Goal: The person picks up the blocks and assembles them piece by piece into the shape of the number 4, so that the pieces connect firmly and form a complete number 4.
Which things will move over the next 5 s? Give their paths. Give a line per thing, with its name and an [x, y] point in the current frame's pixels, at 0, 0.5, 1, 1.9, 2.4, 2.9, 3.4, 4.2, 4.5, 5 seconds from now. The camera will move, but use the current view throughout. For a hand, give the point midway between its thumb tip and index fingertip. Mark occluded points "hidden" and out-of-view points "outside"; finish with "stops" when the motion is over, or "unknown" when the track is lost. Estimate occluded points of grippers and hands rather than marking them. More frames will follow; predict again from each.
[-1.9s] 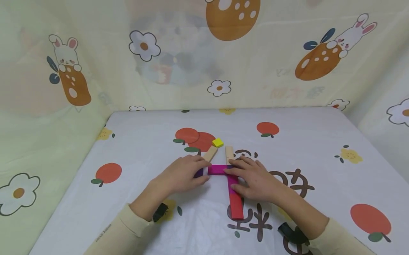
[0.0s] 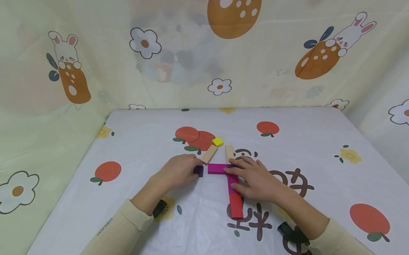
small dark purple block: [199, 171] [200, 168] [201, 167] [202, 163] [202, 163] [202, 166] stops
left hand: [206, 170] [207, 168] [208, 167] [210, 163] [209, 163] [209, 165] [210, 165] [211, 166] [212, 165] [216, 180]

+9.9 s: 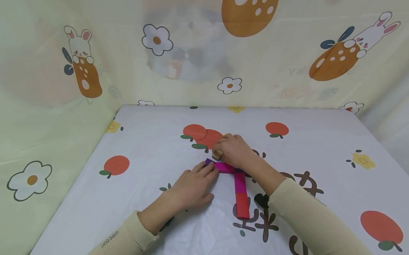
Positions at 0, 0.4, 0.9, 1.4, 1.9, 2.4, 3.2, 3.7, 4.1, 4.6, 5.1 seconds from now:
right hand: [224, 152] [224, 152] [223, 152] [221, 155] [221, 156] [220, 157] [225, 147] [227, 143] [228, 142] stops

